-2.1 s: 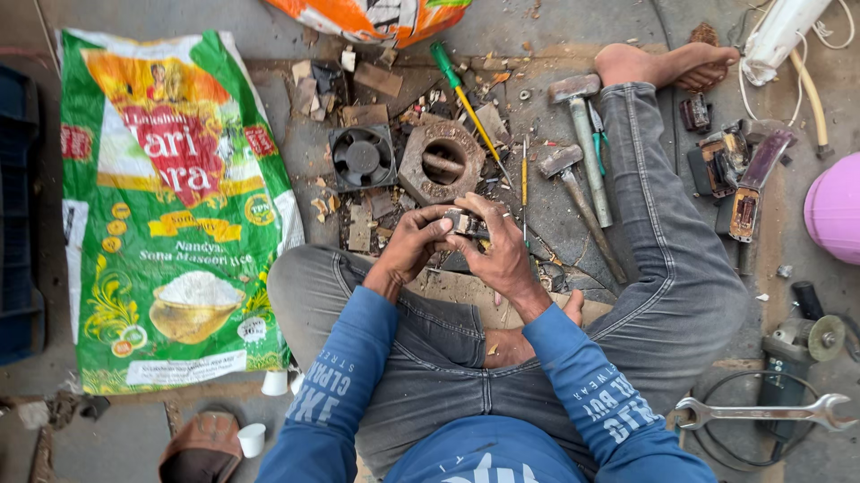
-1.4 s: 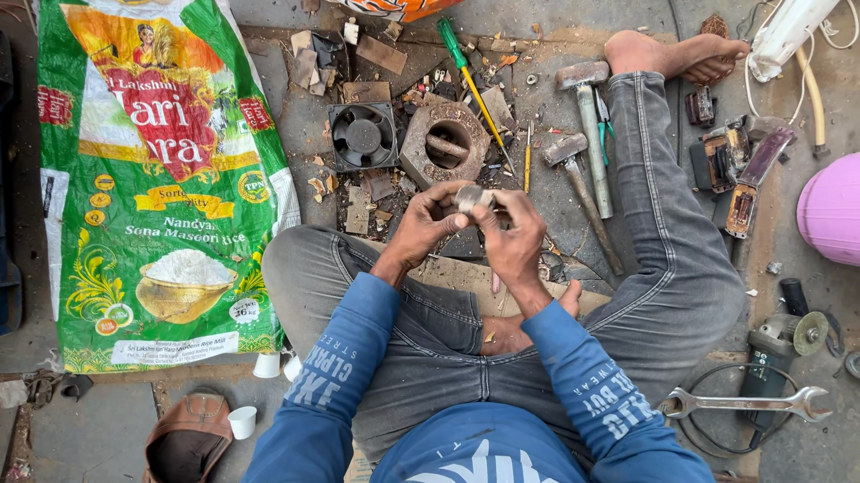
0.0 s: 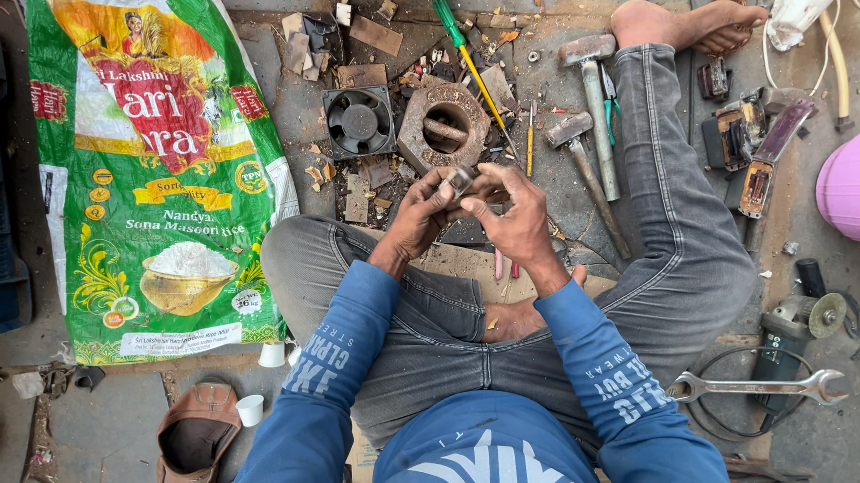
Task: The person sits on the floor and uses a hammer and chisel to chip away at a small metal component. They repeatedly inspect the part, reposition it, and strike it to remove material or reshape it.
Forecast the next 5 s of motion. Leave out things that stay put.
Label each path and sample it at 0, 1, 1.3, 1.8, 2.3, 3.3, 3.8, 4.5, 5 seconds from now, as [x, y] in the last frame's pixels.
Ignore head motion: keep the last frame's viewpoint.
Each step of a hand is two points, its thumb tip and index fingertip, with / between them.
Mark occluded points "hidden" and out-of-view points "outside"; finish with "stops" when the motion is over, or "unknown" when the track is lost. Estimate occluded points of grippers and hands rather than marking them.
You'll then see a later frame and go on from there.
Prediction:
small metal transformer component: [458, 184] [460, 207] [462, 203] [448, 164] [444, 160] [448, 157] [454, 158] stops
smaller hammer with rusty handle: [593, 184] [593, 184] [593, 184] [593, 184] [593, 184] [585, 182] [567, 190] [520, 186] [518, 199]
pliers with pink-red handles: [505, 264] [505, 264] [505, 264] [505, 264] [515, 232] [532, 213] stops
left hand: [450, 182]/[463, 172] [447, 188]/[467, 195] [445, 184]/[465, 186] [447, 181]/[440, 160] [445, 181]/[435, 161] [447, 177]/[438, 159] [447, 177]/[444, 157] stops
right hand: [464, 202]/[478, 167] [450, 224]/[460, 172] [457, 215]/[476, 166] [504, 175]/[514, 160] [486, 247]/[533, 224] [583, 207]/[611, 189] [548, 226]/[553, 223] [530, 219]/[536, 182] [523, 224]/[526, 191]

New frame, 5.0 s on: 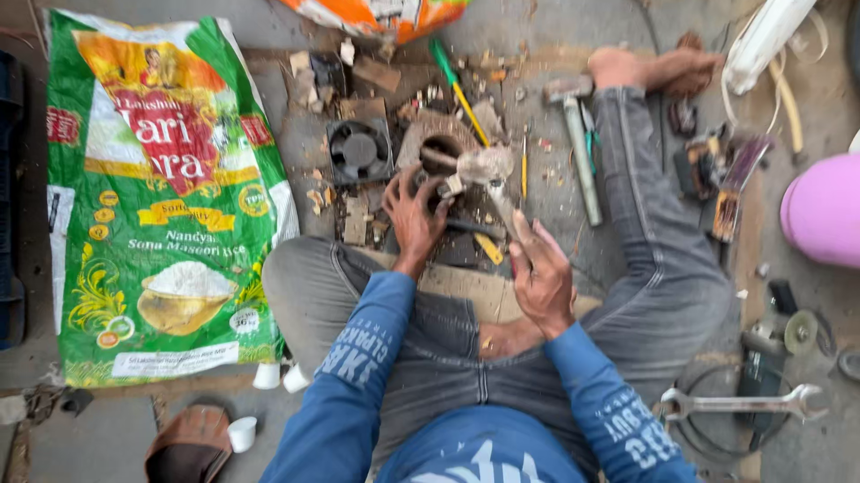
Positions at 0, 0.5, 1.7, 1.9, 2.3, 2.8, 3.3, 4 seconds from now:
small metal transformer component: [450, 186] [451, 185] [443, 181] [442, 183] [440, 181] [428, 194] [443, 197] [463, 195]
smaller hammer with rusty handle: [511, 219] [518, 211] [515, 223] [540, 225] [552, 245] [554, 221] stops
left hand: [447, 205]/[440, 180] [446, 204]/[443, 182] [447, 195]/[436, 173] [452, 195]/[434, 163] [449, 189]/[436, 163] [410, 174]/[436, 183] [423, 180]/[457, 185] [452, 186]/[477, 163]
right hand: [514, 246]/[516, 215] [516, 238]/[523, 209] [509, 235]/[510, 204] [536, 230]/[545, 207] [541, 241]/[540, 234] [548, 179]/[558, 163] [544, 139]/[552, 118] [466, 207]/[478, 175]

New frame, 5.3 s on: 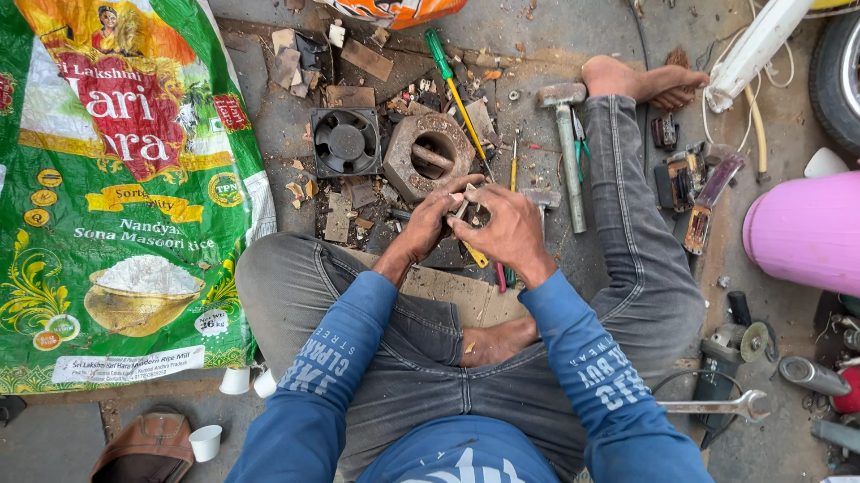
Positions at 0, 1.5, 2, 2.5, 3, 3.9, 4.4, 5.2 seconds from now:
left hand: [457, 199]/[479, 179] [459, 200]/[475, 187] [459, 201]/[474, 192] [458, 204]/[474, 190] [458, 204]/[470, 193] [450, 201]/[458, 186] [447, 193]/[461, 197] [453, 209]/[462, 208]
right hand: [453, 223]/[468, 195] [453, 225]/[462, 203] [449, 230]/[462, 211] [451, 230]/[465, 209] [455, 230]/[468, 211] [442, 234]/[450, 208] [452, 223]/[461, 193] [457, 235]/[460, 199]

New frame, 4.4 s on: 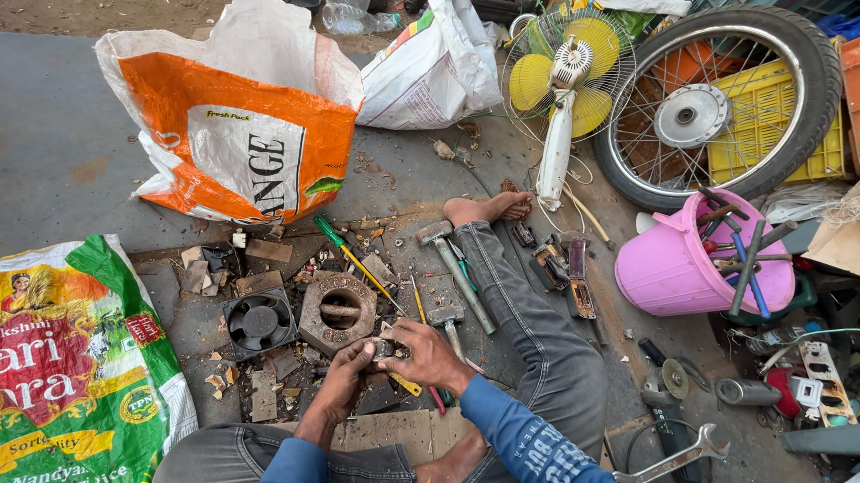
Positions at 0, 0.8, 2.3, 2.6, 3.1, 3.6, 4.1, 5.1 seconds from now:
small metal transformer component: [382, 350] [387, 358] [378, 339] [368, 335] [374, 333] [375, 340] [381, 336] [353, 341]
left hand: [372, 341]/[386, 340] [381, 354]/[390, 350] [376, 344]/[376, 338] [370, 341]/[366, 329] [382, 351]/[373, 323] [382, 354]/[371, 328] [389, 353]/[376, 324] [367, 351]/[353, 320]
right hand: [382, 368]/[383, 338] [391, 377]/[384, 343] [411, 220]/[414, 210] unknown

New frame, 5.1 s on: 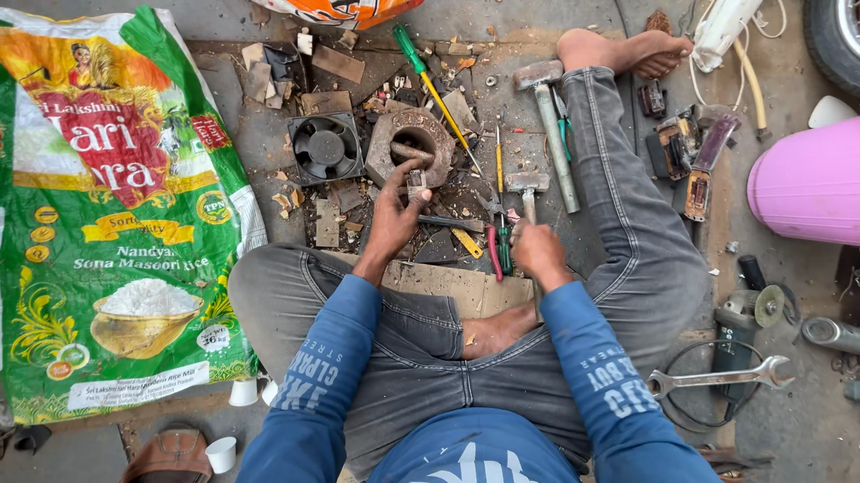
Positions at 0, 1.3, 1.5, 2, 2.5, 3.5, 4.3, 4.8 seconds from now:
small metal transformer component: [418, 184] [418, 184] [411, 189] [411, 184] [408, 178] [384, 169] [378, 170] [375, 168]
screwdriver with yellow shaft and dark green handle: [501, 197] [513, 252] [522, 259] [463, 261] [459, 263] [444, 251] [429, 246] [441, 245]
pliers with pink-red handles: [497, 227] [496, 230] [490, 198] stops
left hand: [431, 196]/[421, 161] [443, 202]/[427, 169] [439, 201]/[421, 171] [392, 171]/[413, 167] [394, 171]/[411, 165] [379, 166]/[388, 155] [366, 160]/[381, 165] [364, 159]/[379, 163]
right hand: [520, 240]/[520, 231] [528, 294]/[531, 283] [540, 310]/[539, 281] [500, 329]/[491, 290] [496, 331]/[484, 293] [479, 303]/[467, 280] [464, 296]/[454, 275] [478, 287]/[462, 266]

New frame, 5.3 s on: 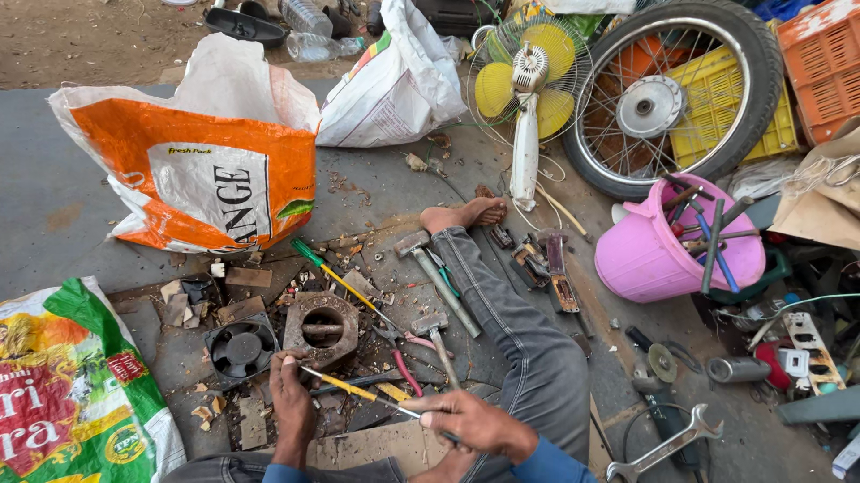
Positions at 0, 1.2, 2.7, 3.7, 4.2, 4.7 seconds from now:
small metal transformer component: [297, 365] [295, 374] [287, 394] [303, 394] [303, 395] [296, 396]
screwdriver with yellow shaft and dark green handle: [379, 400] [376, 418] [349, 461] [385, 451] [394, 450] [374, 469]
left hand: [286, 357]/[301, 359] [272, 365]/[289, 368] [242, 396]/[276, 387] [271, 382]/[294, 364] [280, 386]/[303, 363] [270, 382]/[290, 357]
right hand: [421, 425]/[400, 411] [424, 447]/[406, 426] outside/[379, 476] outside/[420, 463] outside/[435, 465] outside

